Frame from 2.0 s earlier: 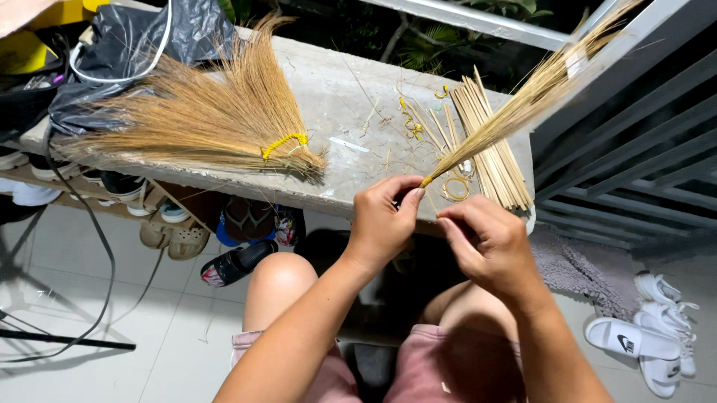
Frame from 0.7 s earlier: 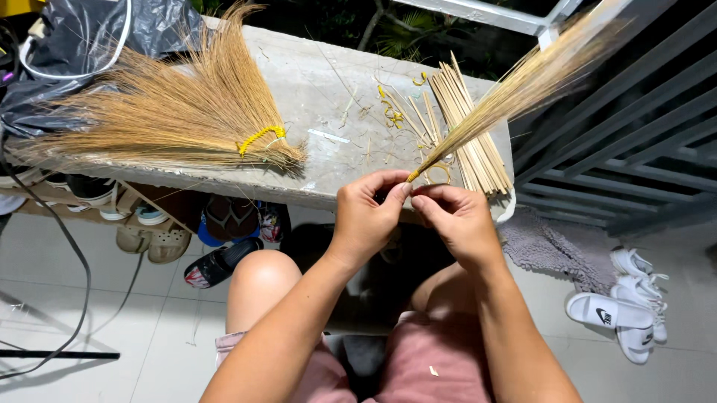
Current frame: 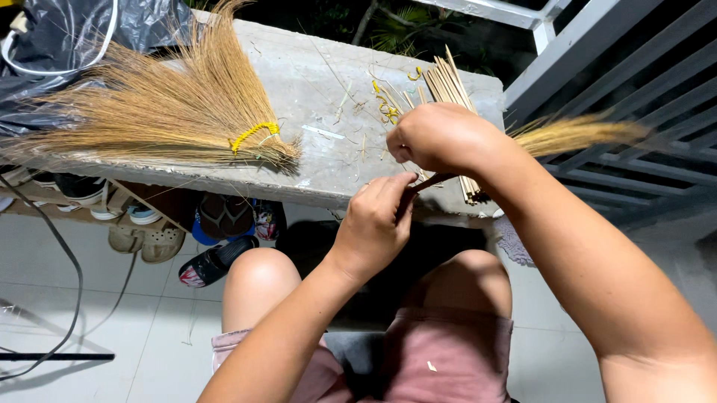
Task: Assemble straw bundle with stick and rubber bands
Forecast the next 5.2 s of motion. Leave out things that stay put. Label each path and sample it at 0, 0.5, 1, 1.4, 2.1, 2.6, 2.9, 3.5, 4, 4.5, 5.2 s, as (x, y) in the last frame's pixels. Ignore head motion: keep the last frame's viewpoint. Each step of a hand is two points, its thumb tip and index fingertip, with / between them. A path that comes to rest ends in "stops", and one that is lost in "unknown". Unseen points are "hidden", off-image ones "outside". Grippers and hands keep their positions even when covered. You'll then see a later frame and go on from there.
small bound straw bundle: (527, 143) (482, 96) (487, 116) (525, 142) (524, 105) (527, 158) (522, 154) (536, 115) (509, 152) (532, 164) (501, 84)
left hand: (412, 196)/(417, 182) (397, 181)/(402, 171) (397, 187)/(400, 181) (406, 207)/(417, 185) (408, 186)/(412, 177) (412, 205)/(422, 200) (406, 210)/(413, 204) (414, 197)/(421, 188) (417, 205)/(422, 199) (415, 209)/(424, 205) (409, 182)/(410, 169)
right hand: (405, 156)/(407, 163) (417, 181)/(417, 162) (414, 205)/(406, 201) (413, 157)/(414, 166) (417, 197)/(411, 196) (417, 148)/(421, 154) (407, 166)/(413, 171) (423, 202)/(421, 197) (440, 225)/(432, 209) (415, 164)/(421, 170) (417, 183)/(413, 181)

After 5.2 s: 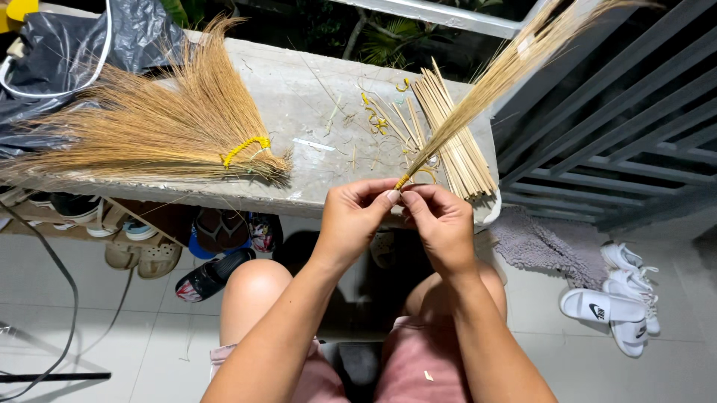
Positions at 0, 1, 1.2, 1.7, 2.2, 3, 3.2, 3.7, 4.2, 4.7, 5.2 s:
small bound straw bundle: (484, 94) (502, 140) (461, 110) (463, 94) (488, 102) (507, 171) (520, 165) (429, 81) (431, 82) (471, 138) (472, 101)
left hand: (400, 192)/(400, 179) (385, 208)/(389, 208) (381, 188)/(386, 182) (397, 195)/(395, 186) (401, 197)/(401, 188) (399, 207)/(404, 212) (399, 208)/(407, 212) (381, 177)/(384, 181) (385, 180)/(385, 183) (392, 190)/(392, 190) (385, 189)/(385, 184)
right hand: (407, 192)/(404, 190) (385, 180)/(391, 182) (398, 194)/(388, 191) (405, 196)/(403, 194) (407, 198)/(404, 197) (411, 180)/(413, 193) (413, 187)/(417, 201) (429, 183)/(429, 176) (394, 187)/(392, 188) (398, 184)/(402, 188) (407, 193)/(403, 184)

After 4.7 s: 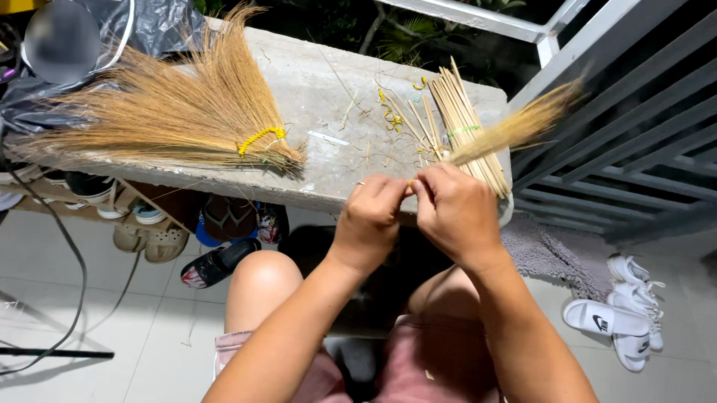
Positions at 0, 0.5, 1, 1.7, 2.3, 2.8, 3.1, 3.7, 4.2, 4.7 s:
small bound straw bundle: (493, 139) (497, 101) (463, 94) (464, 94) (422, 57) (169, 27) outside outside outside outside
left hand: (409, 187)/(408, 188) (401, 186)/(401, 181) (401, 190)/(399, 188) (401, 182)/(401, 181) (398, 169)/(399, 160) (229, 179)/(220, 167) (109, 175)/(109, 156) outside outside outside
right hand: (415, 182)/(419, 186) (424, 191)/(420, 182) (411, 190)/(410, 185) (415, 190)/(416, 186) (407, 186)/(417, 172) (234, 201)/(232, 197) (113, 198)/(116, 198) (99, 130)/(103, 138) (7, 96)/(16, 101) outside

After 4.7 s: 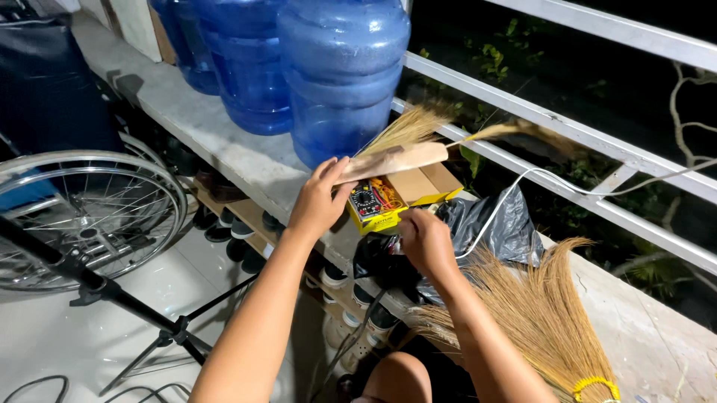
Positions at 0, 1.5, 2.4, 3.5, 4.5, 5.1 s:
brown paper bag: (392, 161) (388, 157) (485, 242) stops
left hand: (352, 184)/(348, 159) (351, 184)/(344, 160) (476, 310)/(475, 282) outside outside outside
right hand: (402, 222)/(398, 216) (390, 186)/(388, 189) outside outside outside outside

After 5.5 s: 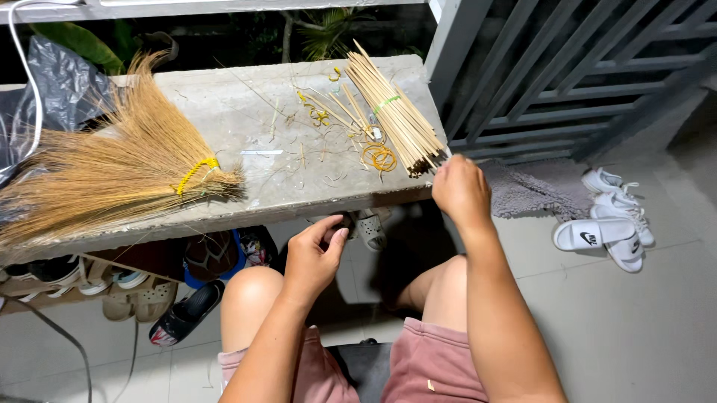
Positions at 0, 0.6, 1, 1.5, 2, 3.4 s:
thin wooden stick: (417, 148) (451, 221) (347, 211) (296, 220) (280, 241) (431, 168)
left hand: (343, 232)/(342, 219) (402, 189)/(407, 170) (332, 195)/(340, 190) (288, 212)/(286, 218) (264, 223)/(270, 221) (345, 217)/(348, 209)
right hand: (441, 169)/(446, 175) (487, 272)/(482, 262) (395, 277)/(388, 275) (347, 290)/(337, 290) (323, 298)/(320, 299) (465, 208)/(461, 202)

